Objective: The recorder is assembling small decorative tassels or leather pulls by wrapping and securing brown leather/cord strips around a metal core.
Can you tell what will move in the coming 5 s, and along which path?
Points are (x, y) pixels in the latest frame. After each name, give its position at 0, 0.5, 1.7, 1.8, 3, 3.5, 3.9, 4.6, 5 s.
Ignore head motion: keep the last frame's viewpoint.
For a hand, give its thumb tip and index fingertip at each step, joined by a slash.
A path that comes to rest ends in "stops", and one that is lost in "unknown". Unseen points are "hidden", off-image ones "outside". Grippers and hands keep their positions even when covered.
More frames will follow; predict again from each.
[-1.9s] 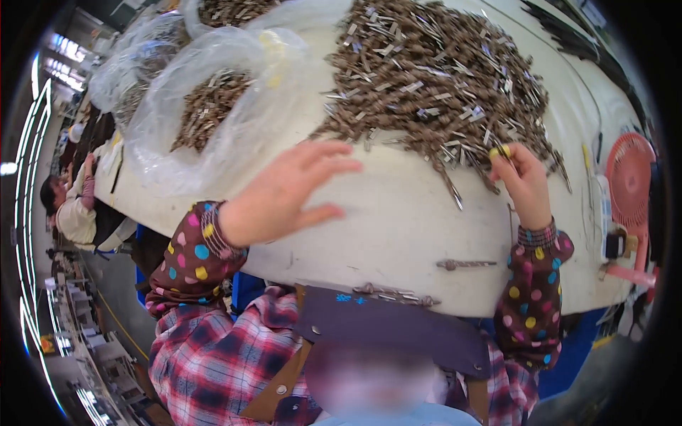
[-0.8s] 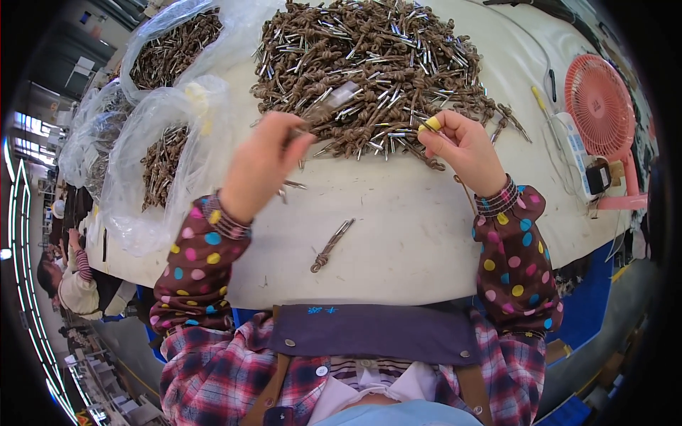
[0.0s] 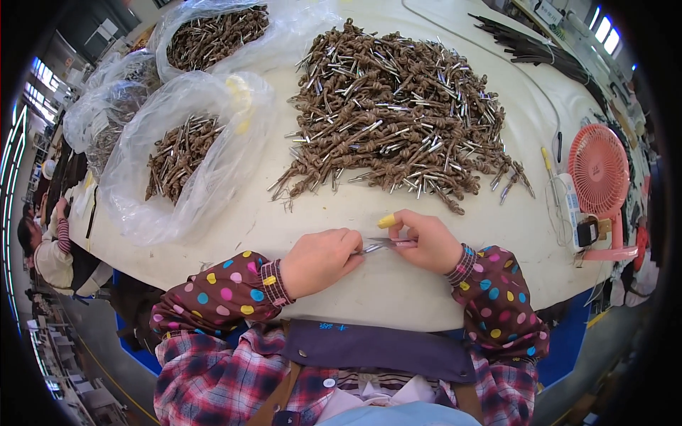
small metal thread snips: (392, 242) (533, 155) (437, 166) (431, 166) (427, 190) (421, 196) (418, 190) (404, 194) (409, 195)
knotted brown cord pull with metal tips: hidden hidden (386, 160) (388, 167) (395, 185) (396, 187) (392, 191) stops
left hand: (360, 263)/(354, 249) (196, 139)/(187, 120) (364, 163)/(380, 137) (372, 173)/(387, 144) (371, 173)/(370, 160) (386, 184)/(386, 179) (383, 180)/(377, 179) stops
right hand: (393, 246)/(386, 227) (524, 155)/(524, 151) (434, 173)/(435, 147) (424, 176)/(426, 152) (414, 193)/(422, 187) (408, 199)/(416, 188) (408, 200)/(430, 184) (403, 202)/(421, 199) (405, 198)/(421, 194)

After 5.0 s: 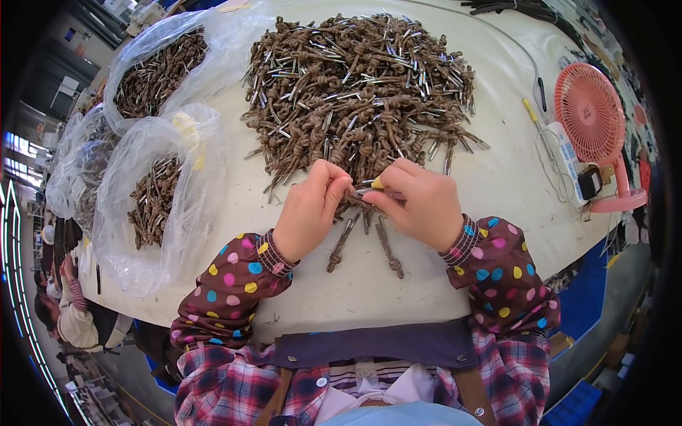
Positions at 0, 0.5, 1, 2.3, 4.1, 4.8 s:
small metal thread snips: (374, 192) (399, 184) (397, 184) (373, 195) (388, 204) (401, 184)
knotted brown cord pull with metal tips: (355, 194) (364, 186) (366, 187) (356, 194) (378, 306) (378, 306)
knotted brown cord pull with metal tips: (342, 242) (342, 242) (342, 242) (342, 242) (344, 207) (362, 186)
left hand: (346, 181)/(340, 180) (353, 196)/(351, 175) (353, 197)/(359, 184) (345, 188)/(344, 187) (336, 212)/(335, 200) (355, 201)/(358, 173)
right hand: (371, 196)/(387, 187) (378, 191)/(386, 184) (373, 189)/(378, 191) (375, 204)/(395, 190) (380, 219)/(372, 183) (386, 186)/(395, 178)

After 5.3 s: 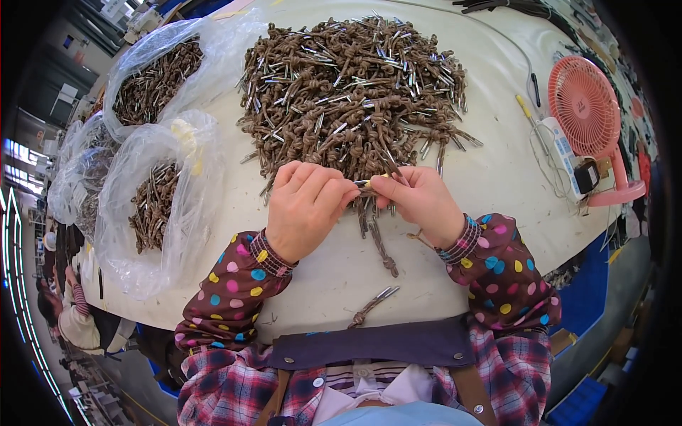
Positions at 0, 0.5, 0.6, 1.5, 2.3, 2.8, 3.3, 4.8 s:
small metal thread snips: (395, 170) (396, 175) (393, 175) (366, 193) (388, 182) (387, 187) (387, 180) (367, 194)
left hand: (348, 191)/(350, 184) (347, 191)/(346, 179) (346, 189)/(346, 181) (346, 184)/(342, 184) (350, 201)/(348, 167) (353, 200)/(355, 186) (339, 182)/(335, 179) (345, 185)/(340, 185)
right hand: (372, 181)/(379, 202) (373, 179)/(377, 198) (371, 180)/(376, 199) (370, 202)/(390, 195) (378, 191)/(380, 180) (372, 194)/(378, 182) (373, 192)/(388, 160) (366, 202)/(385, 188)

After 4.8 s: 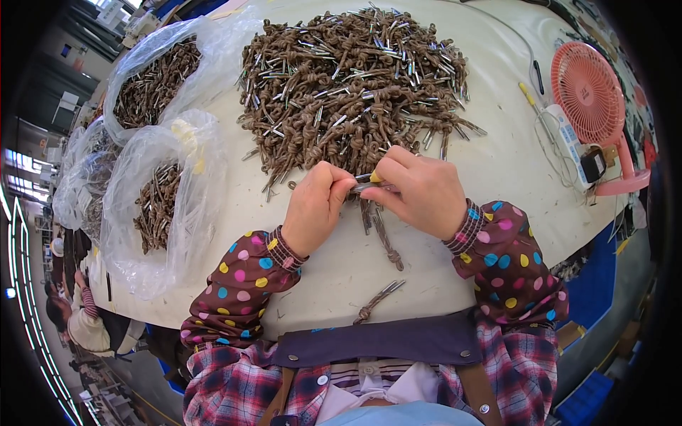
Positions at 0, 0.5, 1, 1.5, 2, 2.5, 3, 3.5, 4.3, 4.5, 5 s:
small metal thread snips: (369, 187) (385, 180) (409, 167) (394, 208) (406, 162) (394, 176) (368, 183) (372, 185) (392, 163) (394, 169) (391, 176)
knotted brown cord pull with metal tips: (356, 183) (357, 182) (373, 189) (364, 284) stops
knotted brown cord pull with metal tips: hidden hidden hidden (343, 168) (368, 173) (362, 177) (356, 180) (356, 183) (367, 186) (364, 183) (366, 179)
left hand: (347, 178)/(342, 179) (340, 174)/(336, 175) (343, 207)/(355, 193) (341, 177)/(340, 167) (355, 191)/(349, 160) (345, 177)/(348, 172) (345, 172)/(343, 178) (348, 175)/(344, 178) (343, 171)/(342, 171) (354, 182)/(349, 170) (352, 184)/(353, 171)
right hand: (368, 195)/(387, 180) (369, 193)/(380, 176) (396, 181)/(407, 162) (374, 239)/(373, 209) (387, 171)/(391, 154) (384, 183)/(387, 159) (371, 192)/(391, 179) (369, 193)/(392, 180) (376, 176)/(393, 163) (374, 175)/(383, 175) (373, 181)/(382, 168)

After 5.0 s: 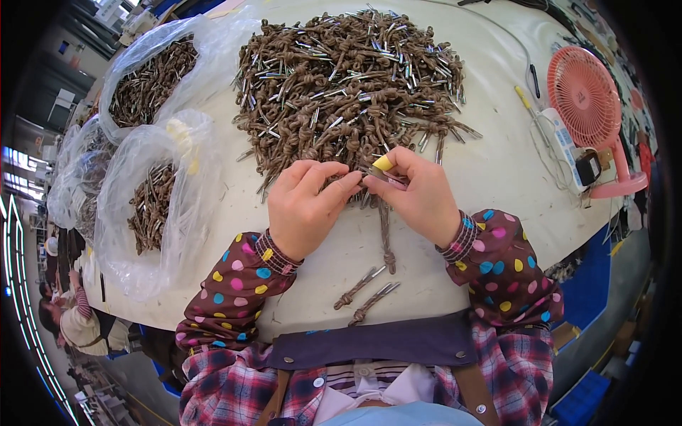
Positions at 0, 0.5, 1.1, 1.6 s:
small metal thread snips: (386, 178) (375, 186) (365, 185) (372, 190)
right hand: (368, 184)/(377, 170) (366, 191)/(376, 160) (362, 193)/(384, 182) (363, 196)/(380, 181)

